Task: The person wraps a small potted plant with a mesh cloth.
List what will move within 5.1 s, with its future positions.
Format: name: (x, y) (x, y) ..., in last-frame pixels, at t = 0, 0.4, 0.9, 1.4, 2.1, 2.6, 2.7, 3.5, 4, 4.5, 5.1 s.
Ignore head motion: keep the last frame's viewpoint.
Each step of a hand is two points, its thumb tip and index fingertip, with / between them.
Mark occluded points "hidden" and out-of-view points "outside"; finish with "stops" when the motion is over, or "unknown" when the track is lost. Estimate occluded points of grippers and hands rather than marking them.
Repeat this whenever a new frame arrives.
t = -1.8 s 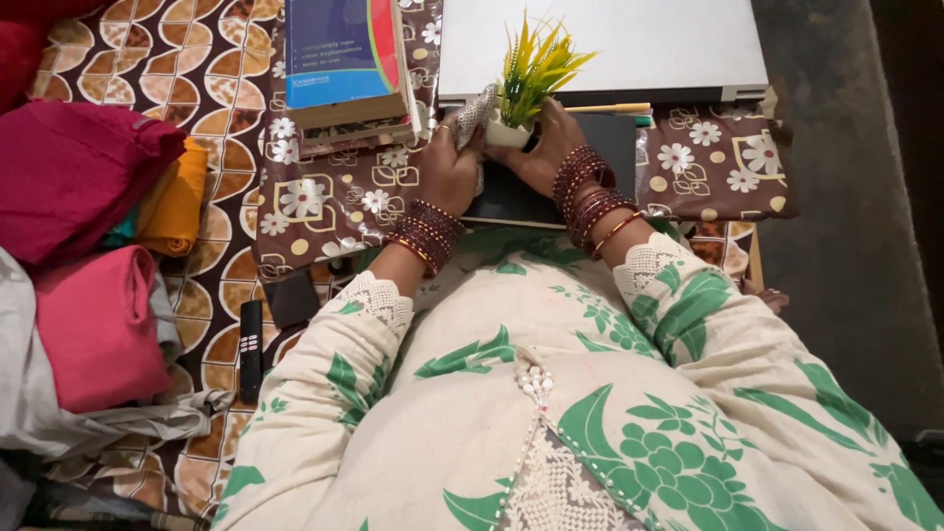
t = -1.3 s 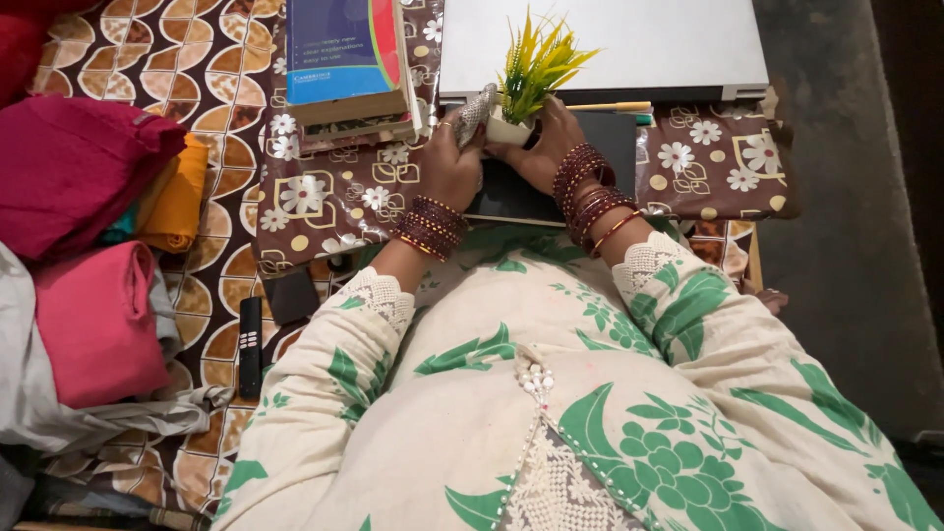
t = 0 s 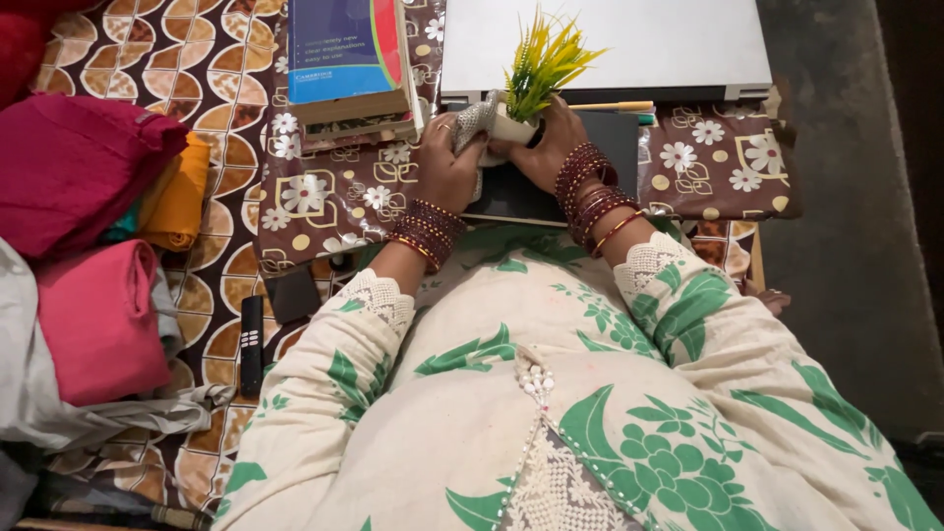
silver mesh cloth: (474, 124) (474, 118) (473, 111) (470, 120) (469, 114) (468, 122) (467, 127) (466, 127) (466, 116) (465, 119) (443, 100)
left hand: (480, 136)/(469, 114) (481, 134)/(473, 113) (478, 128)/(477, 117) (473, 135)/(473, 129) (481, 130)/(473, 121) (479, 134)/(470, 119) (480, 134)/(470, 122) (477, 134)/(471, 122) (472, 131)/(466, 96) (469, 139)/(470, 110) (433, 100)/(431, 104)
right hand: (495, 143)/(518, 105) (491, 142)/(515, 104) (487, 143)/(510, 98) (486, 140)/(508, 100) (478, 143)/(510, 105) (480, 144)/(516, 109) (479, 143)/(515, 111) (483, 145)/(512, 109) (480, 151)/(508, 103) (480, 145)/(512, 100) (475, 133)/(521, 91)

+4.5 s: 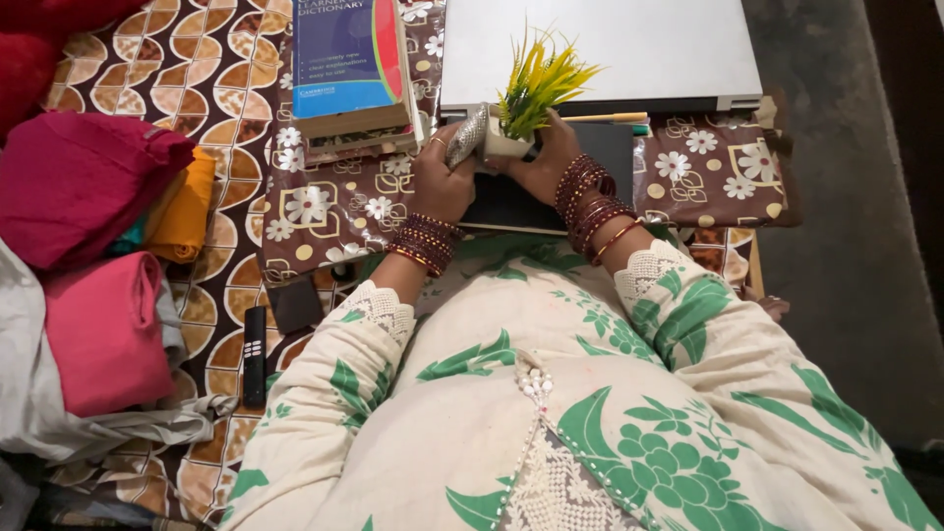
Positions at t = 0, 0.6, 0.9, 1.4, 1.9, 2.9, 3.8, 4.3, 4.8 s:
small yellow-green plant in white pot: (525, 111) (533, 106) (536, 106) (538, 105) (543, 101) (553, 94) (557, 92) (562, 91) (567, 90)
silver mesh cloth: (468, 134) (446, 116) (469, 115) (488, 124) (486, 141) (475, 131) (486, 129) (484, 136) (471, 133)
left hand: (471, 154)/(472, 126) (436, 117)/(434, 120) (475, 120)/(453, 91) (490, 128)/(488, 95) (482, 157)/(487, 112) (450, 117)/(443, 115) (476, 164)/(481, 156) (470, 150)/(466, 141) (410, 98)/(407, 92)
right hand: (482, 160)/(513, 116) (477, 147)/(521, 106) (494, 153)/(505, 101) (491, 152)/(506, 117) (492, 145)/(520, 110) (504, 137)/(535, 102) (504, 128)/(542, 97) (507, 128)/(547, 98) (517, 124)/(540, 95)

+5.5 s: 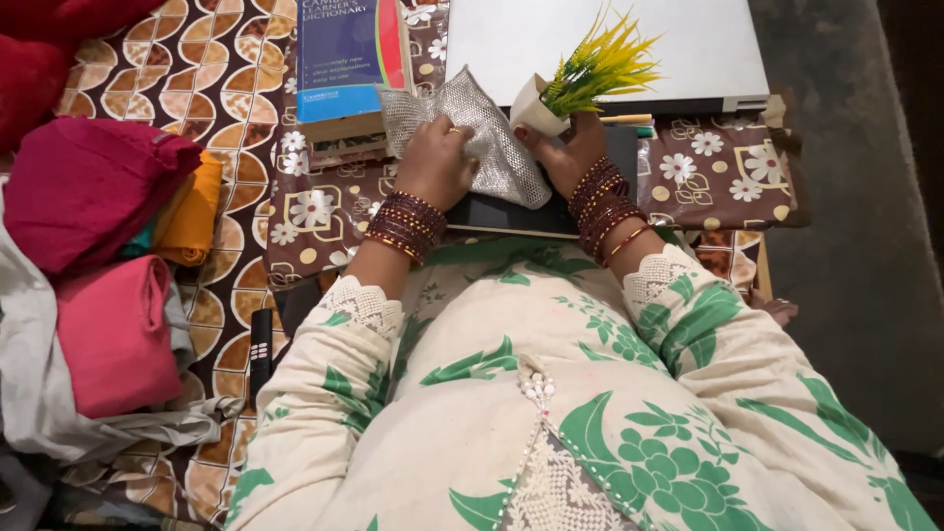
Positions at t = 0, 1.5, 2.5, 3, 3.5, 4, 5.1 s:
small yellow-green plant in white pot: (569, 91) (578, 88) (590, 89) (590, 86) (585, 86) (581, 87) (529, 114)
silver mesh cloth: (475, 133) (444, 118) (485, 129) (461, 119) (467, 124) (468, 123) (470, 133)
left hand: (475, 168)/(472, 139) (474, 154)/(454, 116) (462, 119)/(467, 121) (473, 138)/(465, 177) (462, 138)/(450, 124) (464, 149)/(463, 121) (453, 110)/(483, 106)
right hand: (510, 124)/(551, 92) (521, 122)/(559, 97) (530, 118)/(560, 84) (532, 116)/(556, 93) (527, 122)/(554, 84) (518, 128)/(560, 94) (482, 165)/(504, 122)

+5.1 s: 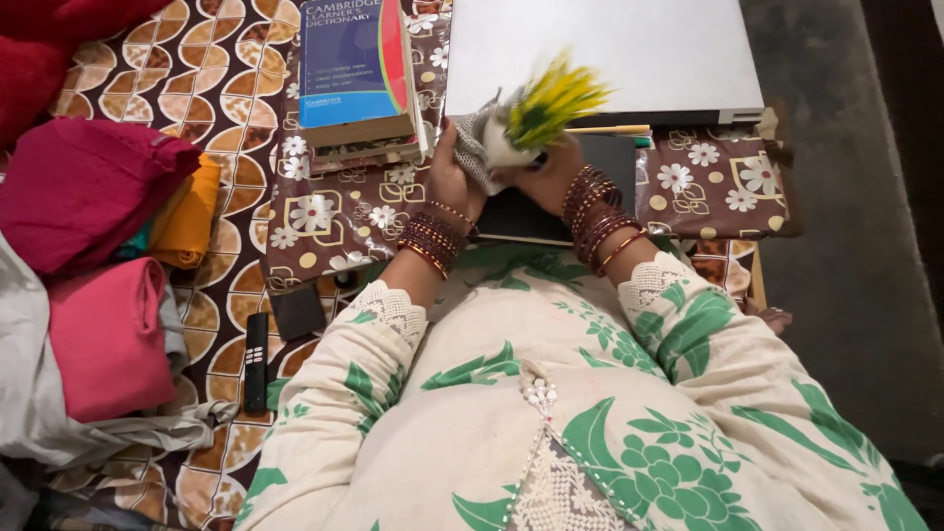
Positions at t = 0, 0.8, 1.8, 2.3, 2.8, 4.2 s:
small yellow-green plant in white pot: (533, 121) (540, 121) (543, 117) (557, 109) (559, 107) (547, 116)
left hand: (458, 116)/(487, 112) (488, 138)/(488, 129) (483, 130)/(484, 118) (485, 130)/(484, 118) (480, 134)/(481, 122) (478, 135)/(481, 123)
right hand: (486, 170)/(508, 128) (489, 159)/(519, 125) (490, 158)/(519, 127) (499, 147)/(534, 115) (501, 146)/(537, 118) (491, 152)/(523, 122)

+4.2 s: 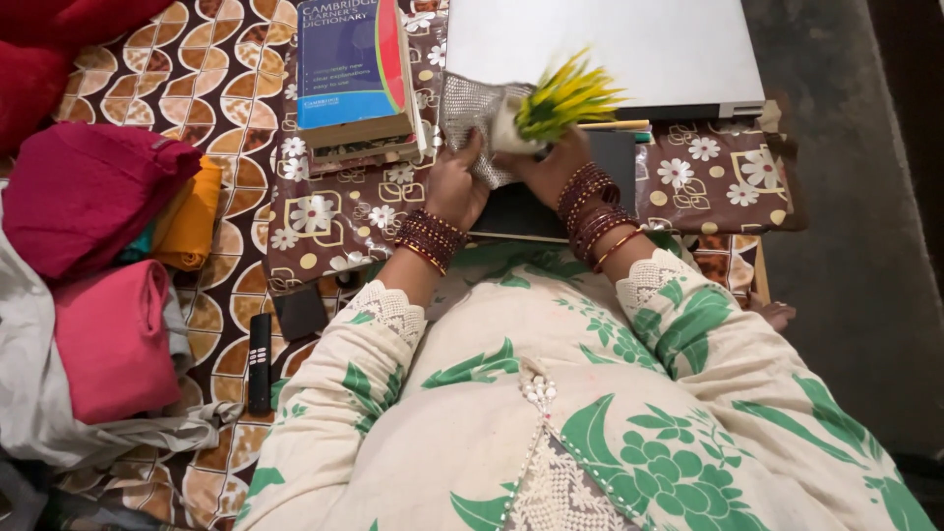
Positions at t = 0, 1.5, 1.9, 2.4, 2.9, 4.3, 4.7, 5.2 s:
right hand: (488, 150)/(520, 119) (502, 138)/(535, 109) (493, 141)/(532, 114) (497, 137)/(527, 110) (489, 152)/(521, 120) (494, 147)/(522, 117) (502, 127)/(532, 106) (499, 139)/(528, 112)

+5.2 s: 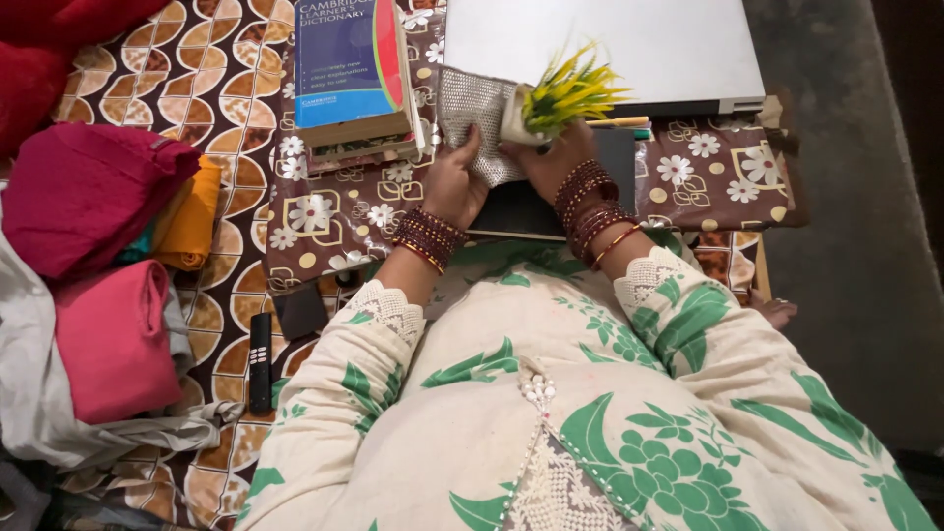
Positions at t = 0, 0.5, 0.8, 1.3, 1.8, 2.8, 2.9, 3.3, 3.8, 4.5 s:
small yellow-green plant in white pot: (549, 105) (546, 103) (548, 99) (547, 107) (549, 108) (540, 115) (532, 121) (548, 113) (527, 125) (549, 109)
silver mesh cloth: (476, 118) (479, 116) (480, 117) (477, 120) (473, 121) (469, 122) (457, 118) (474, 125) (462, 115) (479, 118)
left hand: (470, 135)/(474, 125) (484, 130)/(486, 120) (475, 133)/(478, 125) (459, 142)/(467, 141) (467, 132)/(482, 134) (459, 130)/(477, 132) (450, 120)/(479, 116) (483, 130)/(491, 125) (463, 123)/(476, 112) (510, 162)/(485, 119)
right hand: (498, 137)/(526, 110) (495, 138)/(530, 109) (497, 141)/(536, 111) (490, 131)/(528, 110) (485, 135)/(525, 112) (474, 148)/(514, 110) (474, 153)/(513, 113) (479, 137)/(520, 108) (479, 160)/(511, 126) (485, 136)/(529, 111)

